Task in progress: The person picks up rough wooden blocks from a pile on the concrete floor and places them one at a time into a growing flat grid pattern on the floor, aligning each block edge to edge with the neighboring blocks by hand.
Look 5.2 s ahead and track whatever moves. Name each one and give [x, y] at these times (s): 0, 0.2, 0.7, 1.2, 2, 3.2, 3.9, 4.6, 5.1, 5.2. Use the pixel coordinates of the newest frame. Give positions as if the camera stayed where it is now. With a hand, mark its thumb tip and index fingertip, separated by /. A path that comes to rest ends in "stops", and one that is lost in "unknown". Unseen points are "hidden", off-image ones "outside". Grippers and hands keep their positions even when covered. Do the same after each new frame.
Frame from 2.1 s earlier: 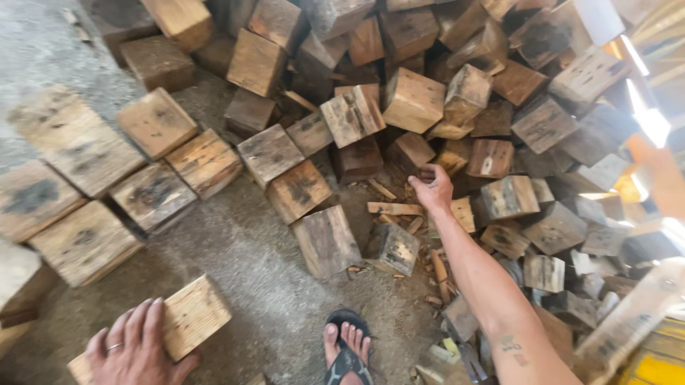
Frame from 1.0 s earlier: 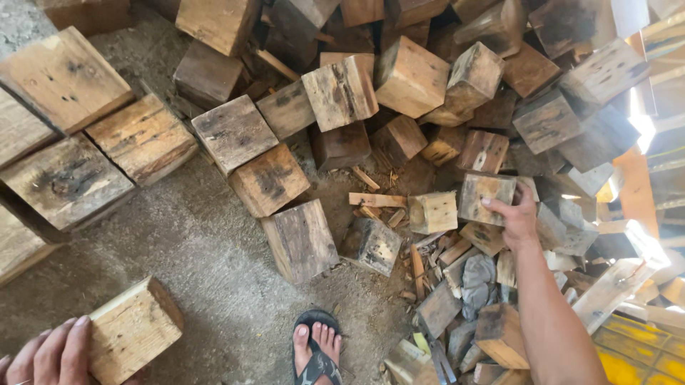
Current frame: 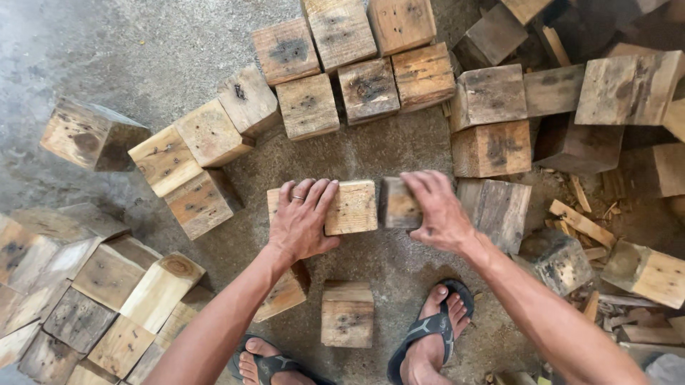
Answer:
grey and orange block with dark stains: [405, 203] [398, 205] [393, 197] [404, 178] [223, 160] [234, 169] stops
reddish-brown wooden block: outside outside outside outside outside outside outside outside [449, 221] [421, 206]
left hand: [336, 242]/[333, 182] [335, 241]/[332, 181] [333, 241]/[331, 181] [340, 235]/[333, 174] [337, 210]/[348, 191] [336, 218]/[349, 195] [326, 235]/[325, 194] [323, 228]/[322, 196] [332, 241]/[328, 185] [332, 240]/[329, 184]
right hand: [413, 235]/[405, 173] [409, 234]/[393, 175] [407, 227]/[390, 166] [417, 209]/[416, 143] [258, 190]/[214, 132] [271, 196]/[255, 168] [645, 235]/[665, 231] outside [454, 259]/[494, 210] [409, 238]/[457, 198]

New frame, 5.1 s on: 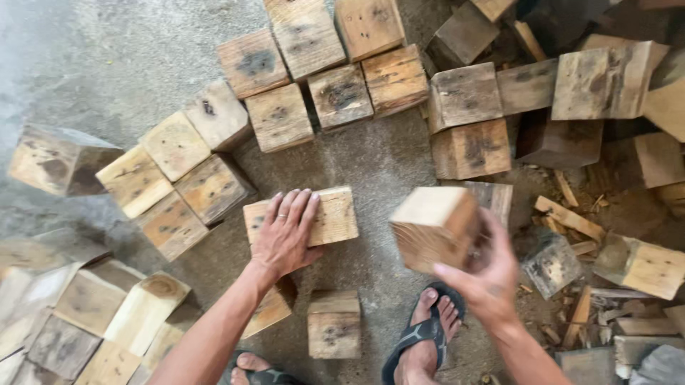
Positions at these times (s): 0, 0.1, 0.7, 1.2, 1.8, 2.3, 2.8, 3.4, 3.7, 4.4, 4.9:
reddish-brown wooden block: [436, 228] [406, 213] [375, 197] [374, 206] [374, 205] [380, 201] [415, 210] [388, 211] [380, 191] [384, 208] [378, 215]
right hand: [444, 266]/[483, 210] [397, 246]/[445, 200] [378, 231]/[383, 166] [384, 235]/[377, 180] [379, 246]/[378, 172] [392, 236]/[389, 169] [449, 211]/[421, 192] [395, 225]/[402, 173] [394, 219]/[390, 163] [399, 216]/[389, 168] [397, 235]/[380, 181]

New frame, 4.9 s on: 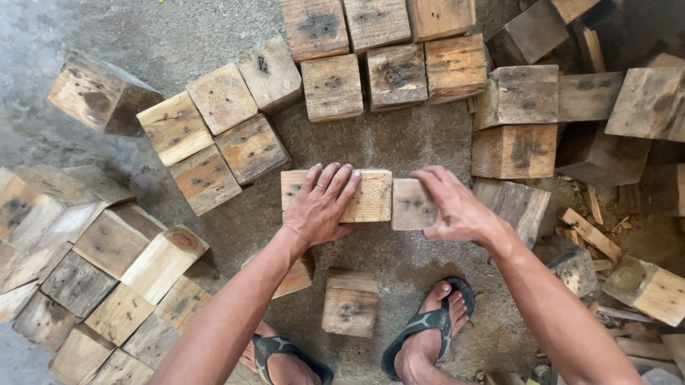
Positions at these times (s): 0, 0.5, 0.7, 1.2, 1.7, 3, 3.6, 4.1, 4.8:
reddish-brown wooden block: [416, 203] [413, 192] [412, 191] [412, 193] [450, 260] [478, 253] outside outside hidden
pale cream block with nail holes: [646, 289] [646, 289] [646, 289] [646, 289] [646, 289] [646, 289] [646, 289] [646, 289] [446, 221]
left hand: [350, 231]/[355, 171] [349, 232]/[355, 172] [350, 232]/[356, 171] [346, 232]/[351, 170] [344, 234]/[351, 170] [338, 233]/[345, 175] [342, 228]/[331, 178] [340, 230]/[336, 176] [343, 231]/[348, 171]
right hand: [426, 226]/[417, 171] [427, 219]/[415, 160] [427, 219]/[416, 155] [426, 215]/[421, 157] [447, 300]/[463, 229] [522, 253]/[481, 235] outside [663, 320]/outside [442, 259]/[496, 214]

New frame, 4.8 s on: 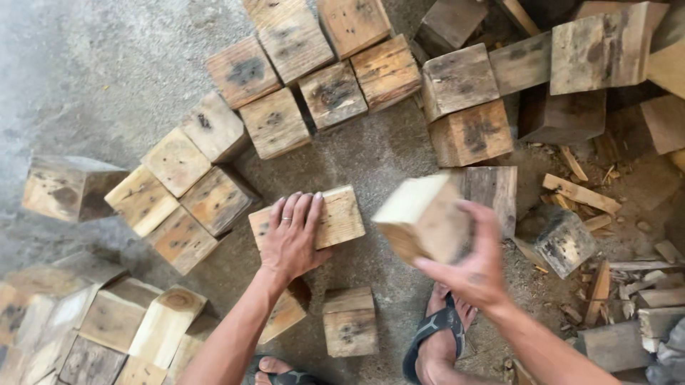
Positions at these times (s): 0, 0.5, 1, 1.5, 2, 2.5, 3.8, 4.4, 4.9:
pale cream block with nail holes: [424, 219] [382, 200] [380, 196] [333, 155] [294, 166] [296, 167] [276, 183] stops
yellowish rough-sawn block: [337, 216] [337, 216] [333, 212] [365, 240] [396, 258] stops
pinkish block with black nail holes: [279, 229] [279, 229] [276, 228] [301, 248] [336, 273] stops
left hand: [329, 253]/[316, 195] [332, 252]/[315, 194] [331, 250]/[315, 190] [348, 271]/[346, 214] [349, 273]/[348, 219] [354, 275]/[349, 219] [351, 274]/[348, 217] [388, 286]/[379, 238] [189, 203]/[149, 235]
right hand: [425, 260]/[468, 202] [378, 224]/[415, 188] [386, 227]/[381, 170] [347, 192]/[338, 118] [307, 193]/[304, 151] [312, 194]/[309, 140] [377, 216]/[378, 185] [389, 227]/[388, 201] [287, 194]/[295, 155]

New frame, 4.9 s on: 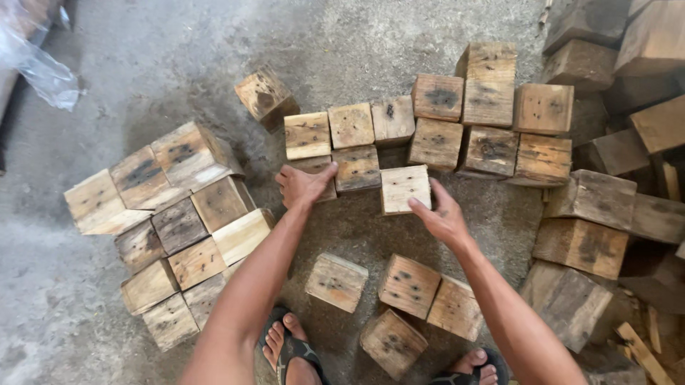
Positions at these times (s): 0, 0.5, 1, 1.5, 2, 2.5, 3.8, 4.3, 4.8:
grey and orange block with dark stains: [356, 169] [368, 173] [371, 177] [414, 211] stops
pale cream block with nail holes: [406, 189] [406, 212] [415, 221] [461, 226] [462, 221] stops
tan block with orange streak: [311, 180] [324, 190] [320, 191] [351, 184] [357, 198] [369, 195] [371, 202] stops
left hand: [334, 163]/[284, 167] [349, 191]/[298, 164] [359, 216]/[349, 158] [384, 236]/[406, 178] [337, 222]/[371, 169] [362, 228]/[378, 166] [381, 239]/[394, 175] [374, 239]/[381, 170] [397, 248]/[416, 175]
right hand: [413, 203]/[431, 179] [404, 244]/[446, 215] [426, 259]/[439, 203] [474, 257]/[477, 201] [478, 248]/[481, 195] [475, 250]/[480, 195] [469, 246]/[474, 194] [454, 251]/[496, 196] [450, 244]/[492, 199]

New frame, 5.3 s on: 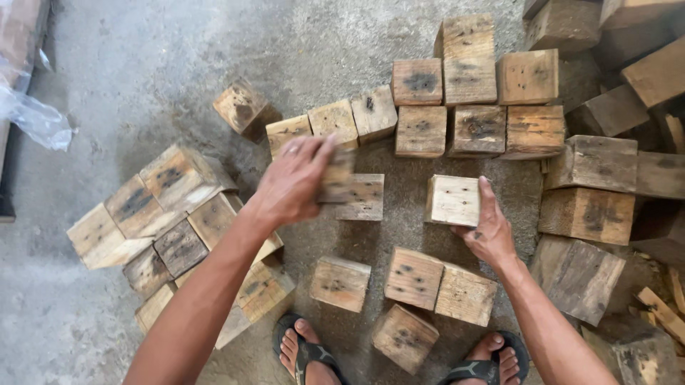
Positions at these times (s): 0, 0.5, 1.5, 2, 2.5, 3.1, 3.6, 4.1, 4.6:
grey and orange block with dark stains: [330, 174] [364, 201] [370, 200] [371, 201] [372, 201] [373, 200] [376, 201] [367, 199] [375, 169]
pale cream block with nail holes: [453, 201] [458, 201] [467, 207] [467, 206] [466, 206] [468, 206] [472, 208] stops
tan block with orange streak: [361, 197] [361, 197] [421, 205] stops
left hand: [318, 214]/[333, 144] [354, 230]/[366, 172] [395, 239]/[394, 178] [397, 240]/[389, 167] [370, 237]/[384, 174] [381, 236]/[395, 175] [384, 235]/[399, 173] [352, 226]/[363, 170] [368, 202]/[371, 143]
right hand: [452, 227]/[485, 177] [462, 222]/[489, 174] [462, 239]/[479, 179] [456, 233]/[481, 176] [470, 234]/[480, 177] [477, 230]/[479, 176] [466, 230]/[469, 177] [462, 257]/[504, 215] [474, 273]/[499, 242]

